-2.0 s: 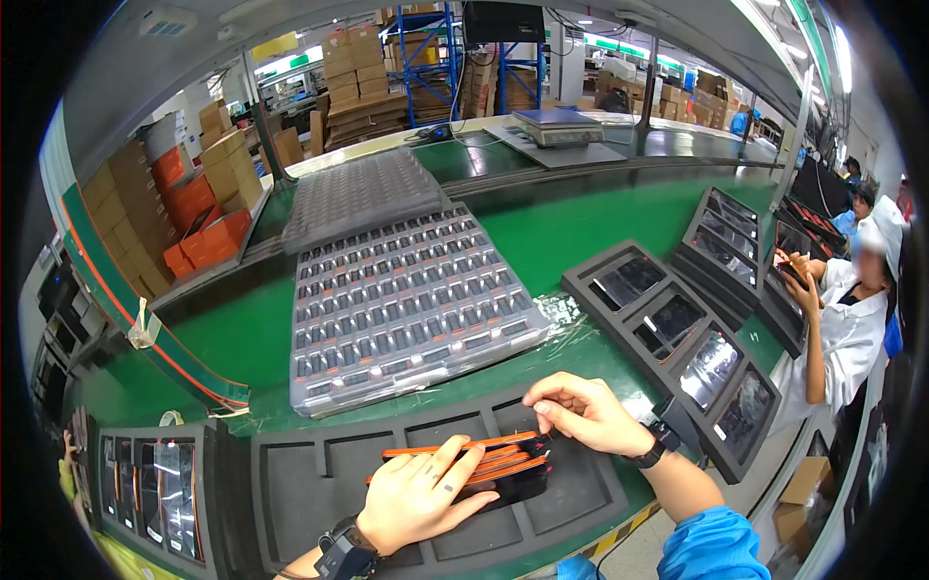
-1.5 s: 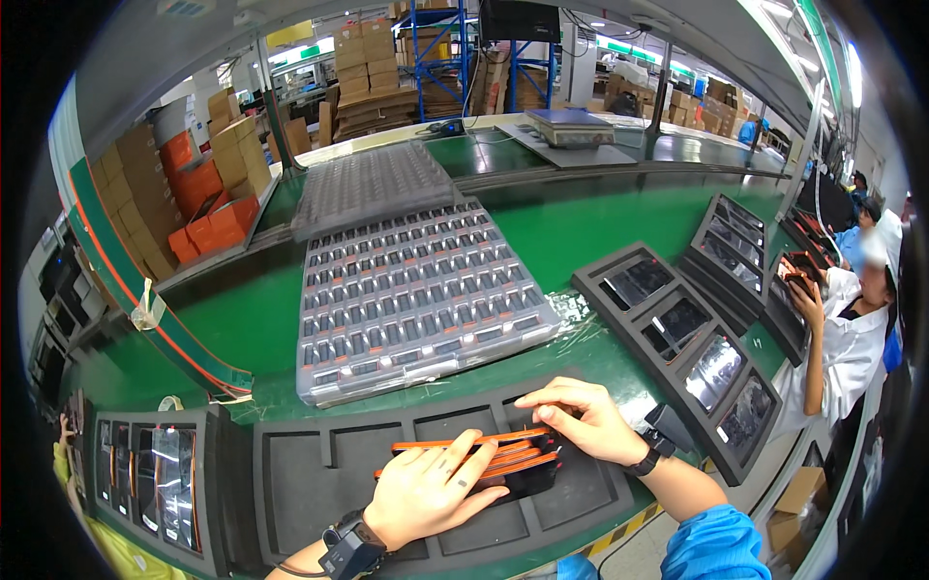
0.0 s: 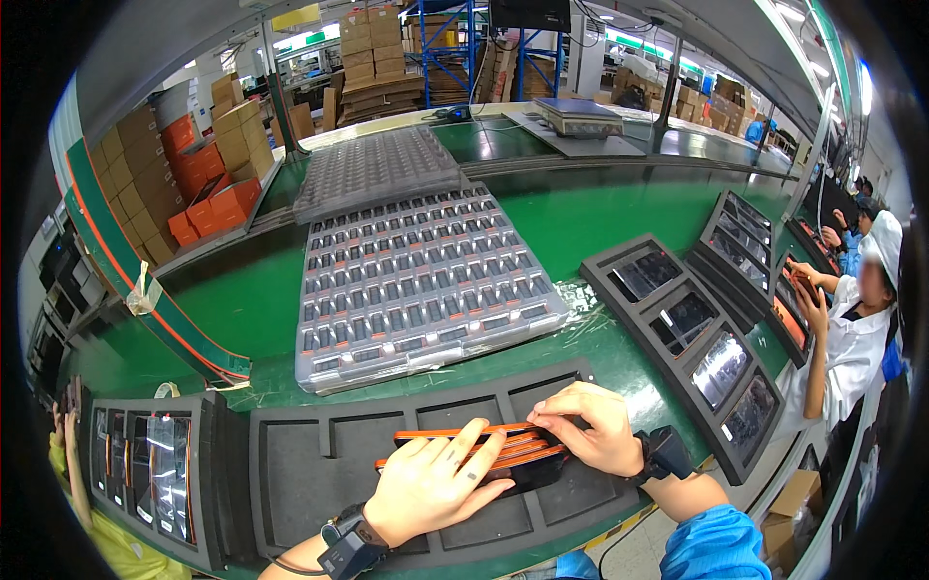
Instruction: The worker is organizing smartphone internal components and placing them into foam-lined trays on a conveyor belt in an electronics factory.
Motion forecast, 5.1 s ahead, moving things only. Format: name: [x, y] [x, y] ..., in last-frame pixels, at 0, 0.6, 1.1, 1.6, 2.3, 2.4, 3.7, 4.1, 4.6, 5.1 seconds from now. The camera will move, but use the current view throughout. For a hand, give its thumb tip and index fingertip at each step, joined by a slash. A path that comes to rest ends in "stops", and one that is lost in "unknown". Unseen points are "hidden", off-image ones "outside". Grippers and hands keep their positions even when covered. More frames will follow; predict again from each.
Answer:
right hand: [537, 420]/[539, 412] [539, 417]/[538, 402] [535, 424]/[537, 415] [554, 406]/[550, 414] [556, 428]/[561, 413] [556, 428]/[561, 414] [557, 428]/[532, 413] [554, 417]/[530, 400] [543, 422]/[540, 410] [531, 435]/[527, 410]

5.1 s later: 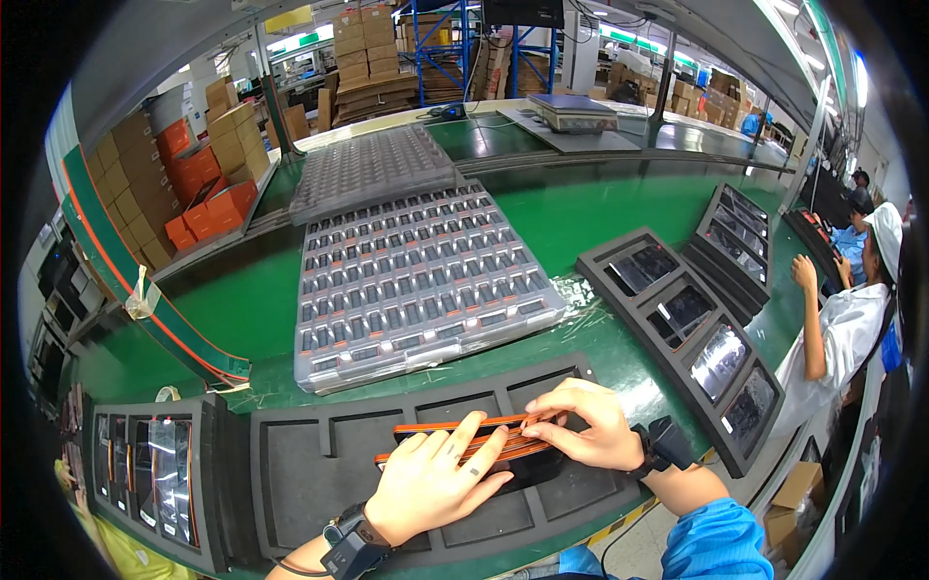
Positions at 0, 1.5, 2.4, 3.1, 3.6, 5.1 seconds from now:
right hand: [529, 430]/[524, 405] [520, 437]/[521, 430] [522, 430]/[526, 424] [522, 436]/[521, 422] [512, 446]/[507, 420] [518, 444]/[504, 413]

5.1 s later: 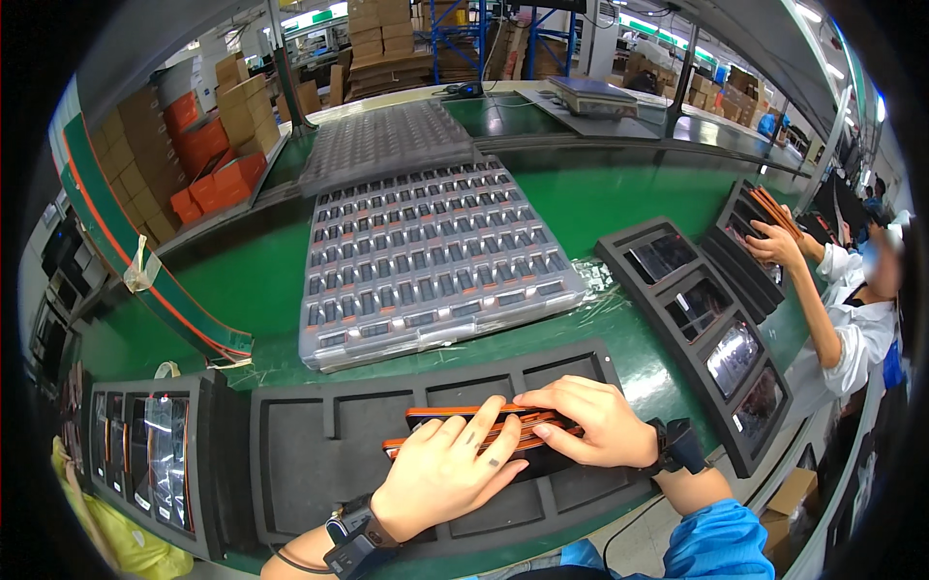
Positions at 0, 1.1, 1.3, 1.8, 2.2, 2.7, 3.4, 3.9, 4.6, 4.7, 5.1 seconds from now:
right hand: [534, 432]/[521, 399] [546, 431]/[540, 417] [539, 436]/[539, 421] [569, 405]/[582, 391] [572, 418]/[580, 398] [580, 445]/[584, 406] [582, 452]/[585, 407] [579, 456]/[579, 420] [546, 425]/[546, 410] stops

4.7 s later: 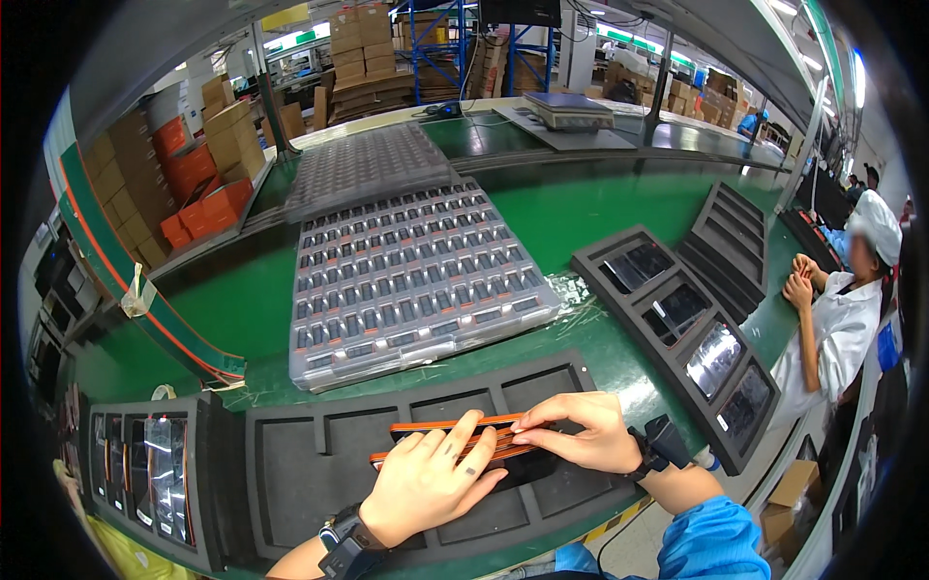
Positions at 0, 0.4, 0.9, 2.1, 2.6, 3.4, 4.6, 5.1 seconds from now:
right hand: [523, 437]/[522, 421] [528, 436]/[527, 422] [518, 441]/[525, 430] [559, 391]/[566, 391] [547, 435]/[550, 422] [538, 442]/[539, 429] [534, 454]/[543, 444] [534, 442]/[544, 437]

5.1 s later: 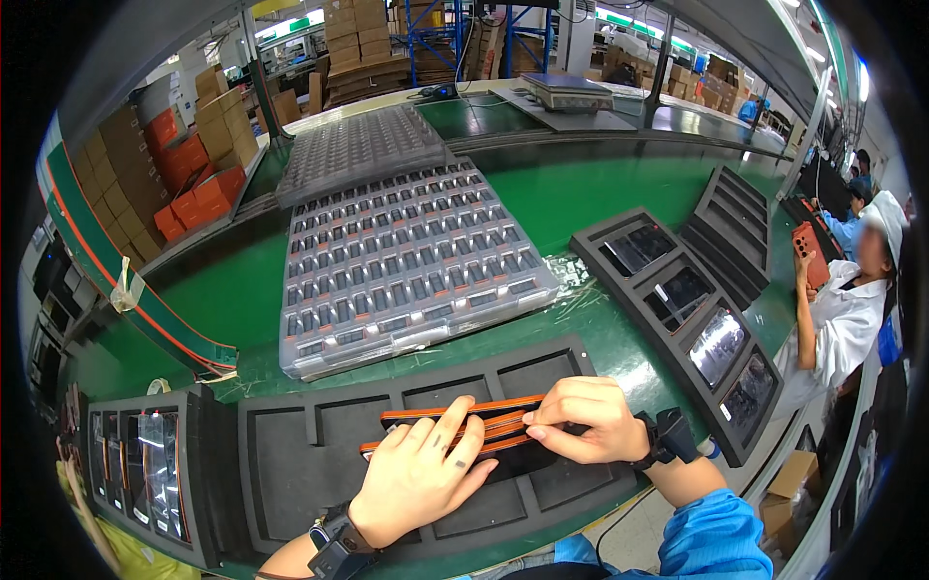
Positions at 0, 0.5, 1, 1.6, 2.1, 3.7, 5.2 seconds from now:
right hand: [531, 432]/[541, 428] [525, 423]/[530, 412] [524, 431]/[517, 406] [524, 431]/[517, 408] [523, 432]/[517, 410] [534, 431]/[542, 425] [527, 431]/[529, 413]

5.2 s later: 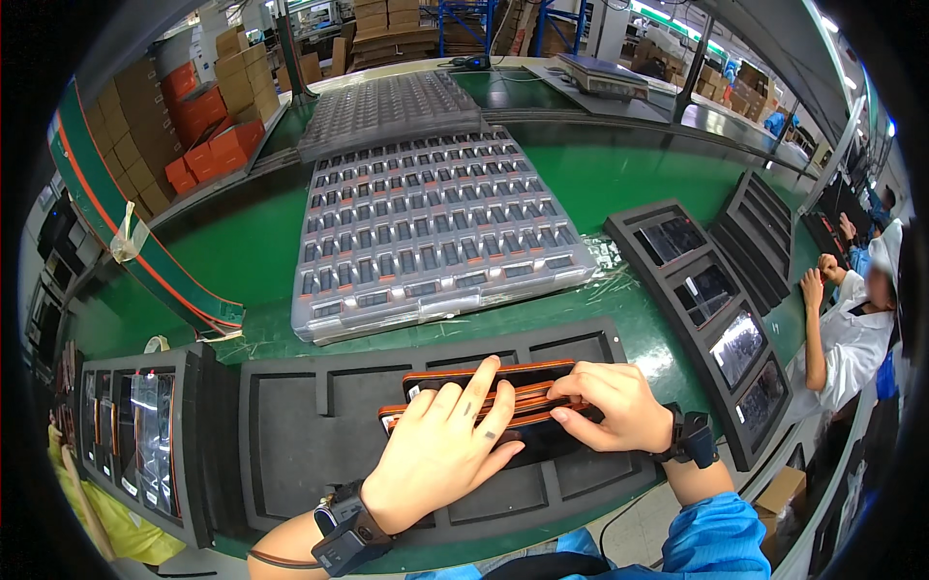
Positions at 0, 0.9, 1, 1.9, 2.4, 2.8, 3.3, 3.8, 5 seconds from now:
stack of orange-edged smartphones: [488, 410] [486, 409] [487, 409] [488, 407] [488, 406] [496, 414] [498, 418] [448, 379] [378, 406]
left hand: [510, 447]/[501, 390] [509, 447]/[500, 388] [509, 447]/[500, 388] [508, 446]/[496, 387] [507, 446]/[493, 388] [511, 446]/[497, 395] [502, 463]/[467, 422] [467, 392]/[447, 373] [365, 392]/[373, 388]
right hand: [555, 414]/[559, 395] [552, 417]/[553, 390] [552, 417]/[554, 390] [573, 417]/[569, 407] [568, 414]/[571, 411] [583, 371]/[582, 371] [538, 457]/[516, 379] [516, 398]/[502, 342] [491, 408]/[492, 370]

